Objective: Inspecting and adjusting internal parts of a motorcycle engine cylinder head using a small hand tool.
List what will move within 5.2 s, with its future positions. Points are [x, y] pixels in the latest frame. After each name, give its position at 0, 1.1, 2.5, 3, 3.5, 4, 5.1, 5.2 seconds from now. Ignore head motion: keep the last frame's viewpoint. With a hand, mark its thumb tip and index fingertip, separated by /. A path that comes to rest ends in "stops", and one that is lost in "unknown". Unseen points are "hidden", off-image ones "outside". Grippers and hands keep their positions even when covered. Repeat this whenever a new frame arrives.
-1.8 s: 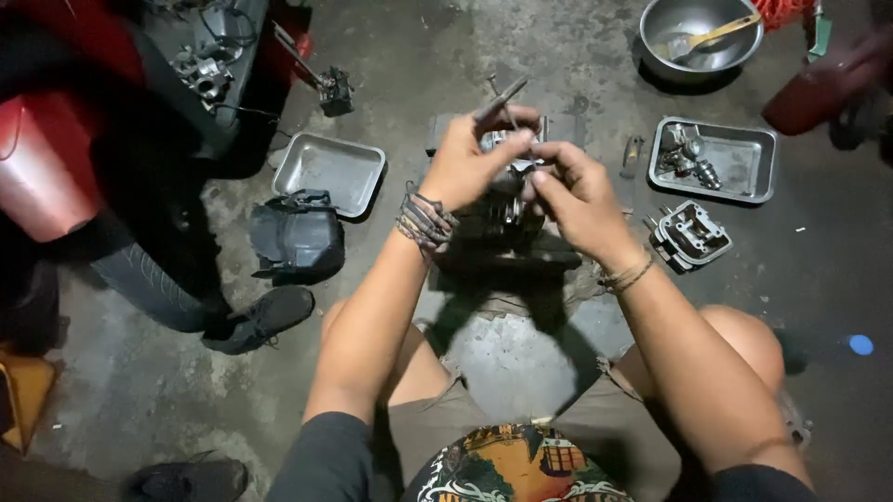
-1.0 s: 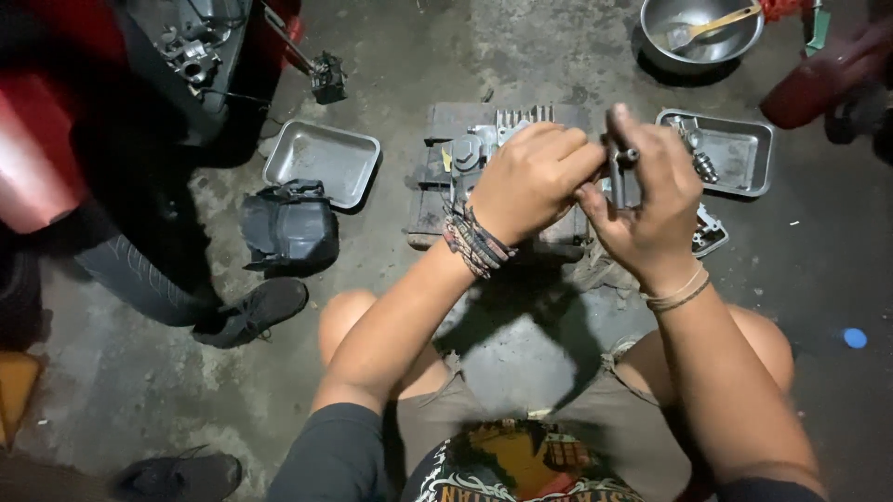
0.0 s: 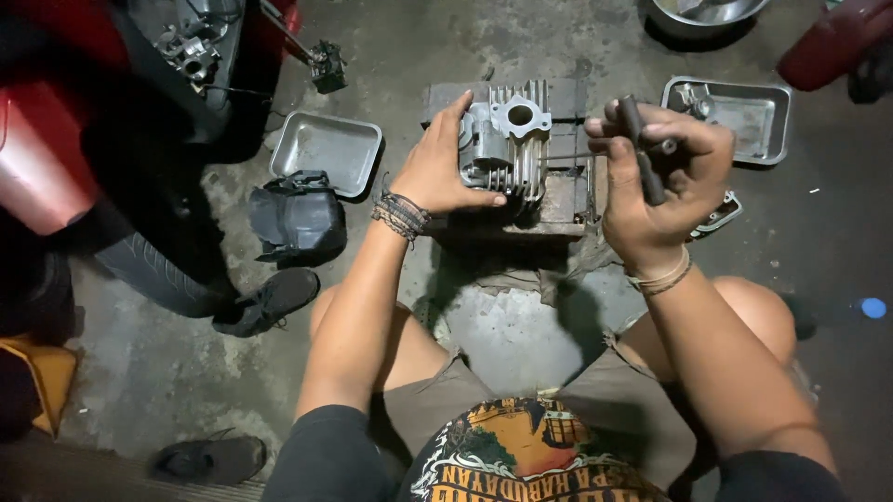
metal T-handle tool with thin tip: [639, 149] [599, 175] [601, 174] [597, 177] [593, 172] [594, 173] [580, 182] [580, 190]
right hand: [615, 140]/[661, 133] [573, 164]/[594, 158] [570, 160]/[589, 159] [574, 163]/[588, 159] [562, 165]/[575, 149] [575, 160]/[580, 158] [559, 168]/[566, 166] [555, 175]/[559, 175]

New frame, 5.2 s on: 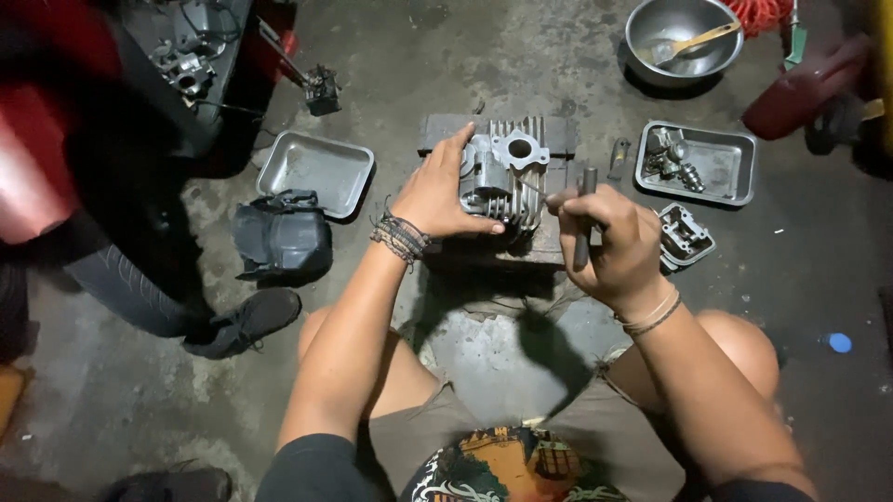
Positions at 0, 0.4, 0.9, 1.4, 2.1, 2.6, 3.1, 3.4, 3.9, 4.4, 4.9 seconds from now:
metal T-handle tool with thin tip: [583, 218] [571, 226] [576, 227] [611, 198] [611, 196] [620, 198] [593, 209] [595, 203] [582, 200] [651, 189] [603, 192]
right hand: [559, 202]/[564, 203] [549, 213]/[551, 208] [549, 224]/[557, 218] [592, 184]/[601, 185] [593, 183]/[602, 178] [607, 183]/[618, 183] [574, 196]/[577, 192] [575, 189]/[580, 185] [569, 195]/[572, 192] [630, 179]/[643, 179] [581, 176]/[586, 175]

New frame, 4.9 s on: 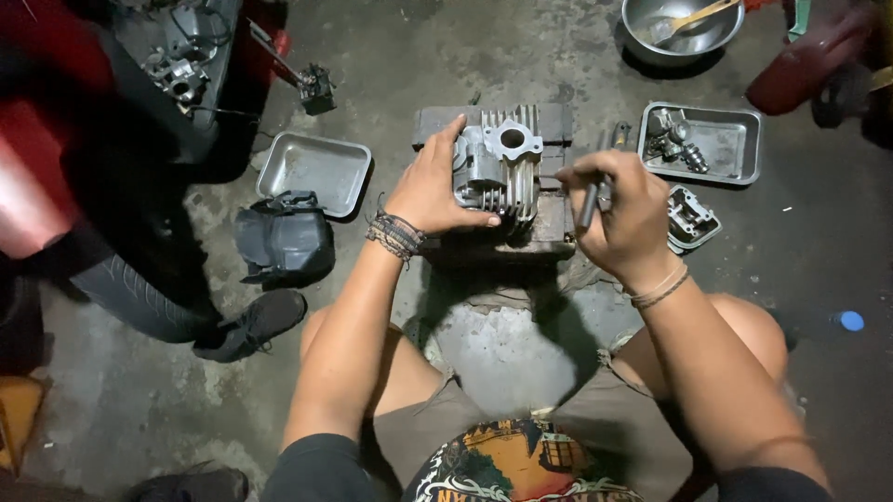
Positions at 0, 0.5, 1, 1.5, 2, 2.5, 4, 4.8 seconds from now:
metal T-handle tool with thin tip: [593, 184] [577, 197] [591, 186] [597, 184] [614, 194] [615, 192] [594, 189] [621, 195]
right hand: [571, 168]/[575, 168] [558, 190]/[560, 191] [575, 184]/[577, 177] [574, 178]/[576, 169] [591, 173]/[600, 183] [591, 179]/[598, 184] [578, 177]/[580, 179] [600, 179]/[608, 187]

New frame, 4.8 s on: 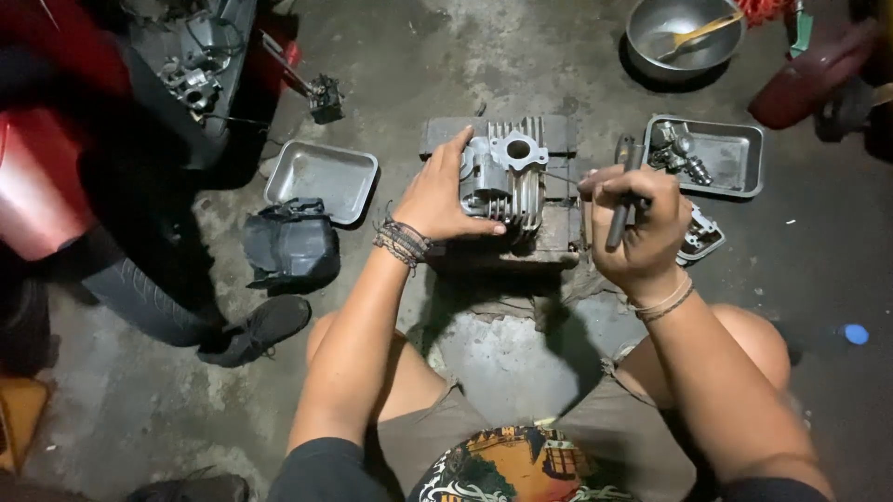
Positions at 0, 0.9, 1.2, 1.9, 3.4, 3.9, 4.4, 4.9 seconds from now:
metal T-handle tool with thin tip: [624, 198] [624, 195] [622, 198] [577, 208] [592, 214] [586, 210] [591, 210] [595, 210]
right hand: [603, 182]/[611, 191] [605, 181]/[611, 183] [604, 183]/[607, 187] [563, 200]/[561, 200] [570, 204]/[569, 203] [562, 200]/[564, 199] [578, 204]/[579, 200] [571, 199]/[574, 196]

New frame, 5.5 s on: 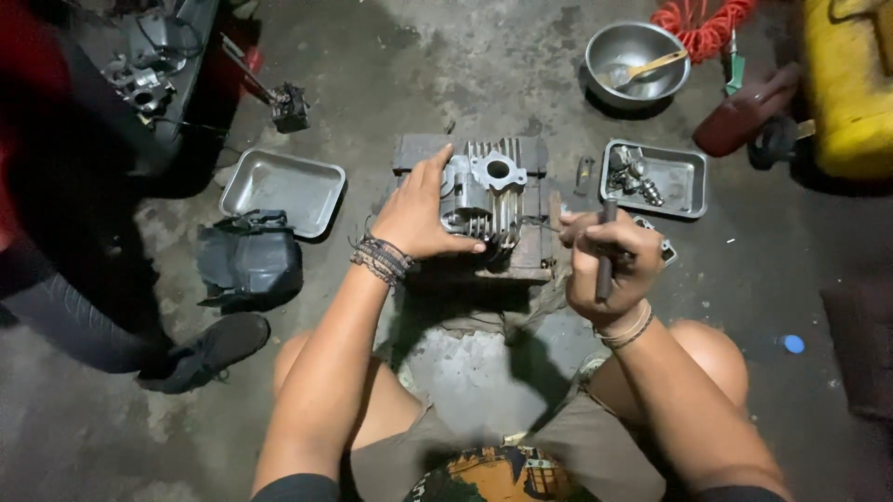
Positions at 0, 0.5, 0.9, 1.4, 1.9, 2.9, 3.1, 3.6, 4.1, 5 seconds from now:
metal T-handle tool with thin tip: [606, 251] [569, 241] [572, 238] [616, 235] [598, 243] [567, 232] [582, 227] [562, 233] [578, 228] [568, 229]
right hand: [579, 231]/[587, 234] [546, 229]/[543, 224] [547, 224]/[552, 223] [591, 219]/[603, 219] [574, 226]/[587, 225] [548, 209]/[555, 202] [558, 209]/[568, 207] [544, 213]/[543, 205] [546, 212]/[557, 204] [548, 208]/[550, 205]

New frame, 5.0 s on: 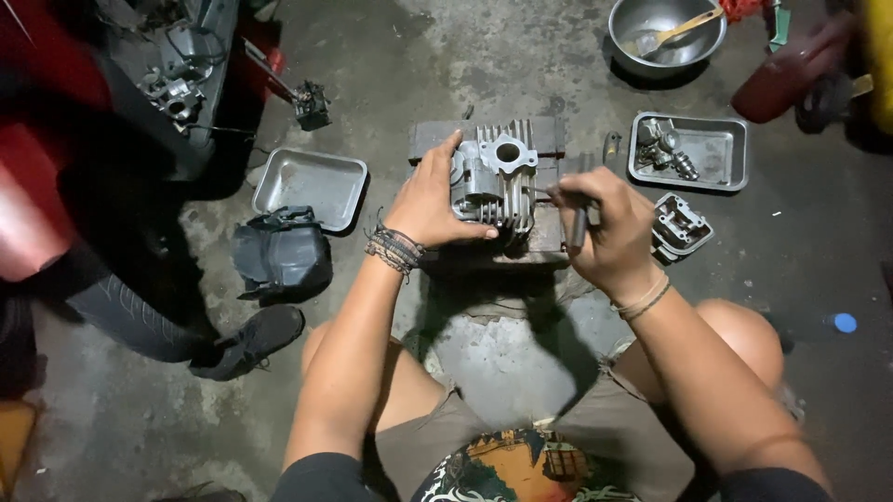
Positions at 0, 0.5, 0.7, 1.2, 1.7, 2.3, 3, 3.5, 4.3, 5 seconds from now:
metal T-handle tool with thin tip: [580, 208] [574, 208] [582, 215] [567, 227] [599, 224] [562, 230] [585, 220] [574, 231] [612, 216] [611, 232]
right hand: [559, 188]/[561, 184] [552, 197]/[555, 191] [556, 201]/[560, 194] [552, 203]/[545, 199] [571, 210]/[578, 207] [541, 213]/[538, 213] [559, 206]/[565, 208] [553, 211]/[547, 205] [577, 201]/[591, 211] [571, 209]/[582, 223]

